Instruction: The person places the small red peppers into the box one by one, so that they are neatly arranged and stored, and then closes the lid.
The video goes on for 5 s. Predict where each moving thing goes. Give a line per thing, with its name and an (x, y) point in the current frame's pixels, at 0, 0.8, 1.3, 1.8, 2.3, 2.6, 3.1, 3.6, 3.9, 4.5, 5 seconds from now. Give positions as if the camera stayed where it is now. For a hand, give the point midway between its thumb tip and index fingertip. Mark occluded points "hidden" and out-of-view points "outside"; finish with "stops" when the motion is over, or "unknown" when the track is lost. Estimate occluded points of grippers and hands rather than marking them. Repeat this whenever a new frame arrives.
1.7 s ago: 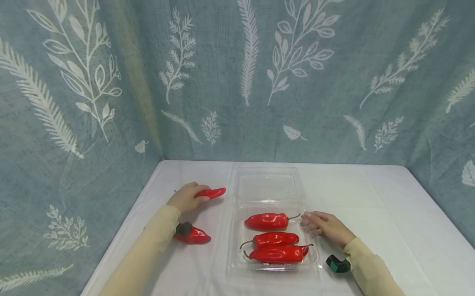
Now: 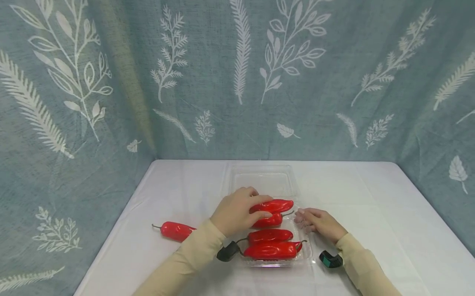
slender red pepper: (269, 206) (274, 229) (275, 231) stops
left hand: (260, 207) (270, 228) (270, 231) (270, 231) (270, 231) (269, 229) (260, 224) (238, 221) (206, 216) (178, 229) (173, 231)

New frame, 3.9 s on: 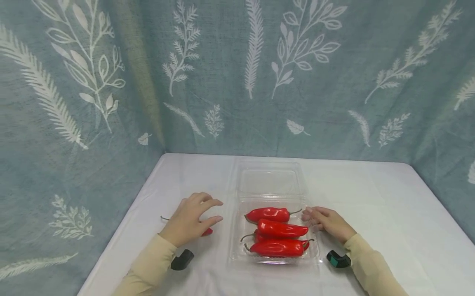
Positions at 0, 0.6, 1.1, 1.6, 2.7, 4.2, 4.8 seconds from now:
plump red pepper: (205, 232) (205, 232) (187, 226) (188, 227) (190, 225) (227, 191) (269, 190)
left hand: (214, 210) (186, 221) (181, 223) (183, 224) (184, 223) (220, 190) (258, 191)

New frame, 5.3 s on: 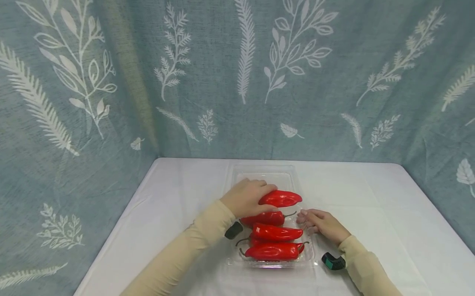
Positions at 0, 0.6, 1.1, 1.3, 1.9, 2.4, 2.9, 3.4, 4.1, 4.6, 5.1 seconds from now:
plump red pepper: (277, 198) (278, 212) (277, 215) (277, 216) (275, 218) (267, 218) stops
clear plastic box's hinged lid: (265, 180) (265, 180) (265, 180) (265, 180) (265, 180) (265, 180) (265, 180) (265, 180) (258, 181) (259, 172) (260, 169)
left hand: (266, 200) (268, 213) (266, 217) (267, 217) (267, 217) (266, 210) (205, 189) (206, 193) (217, 187) (216, 180) (210, 165)
right hand: (288, 212) (288, 212) (288, 212) (288, 212) (288, 212) (288, 212) (284, 212) (284, 203) (281, 189) (283, 182) (287, 170)

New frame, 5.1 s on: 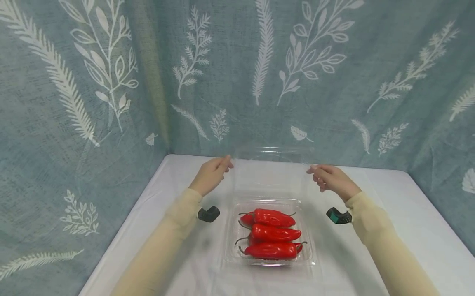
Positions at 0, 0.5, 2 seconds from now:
clear plastic box's hinged lid: (270, 169) (273, 181) (269, 227)
left hand: (223, 162) (220, 171) (217, 239)
right hand: (297, 171) (308, 179) (304, 246)

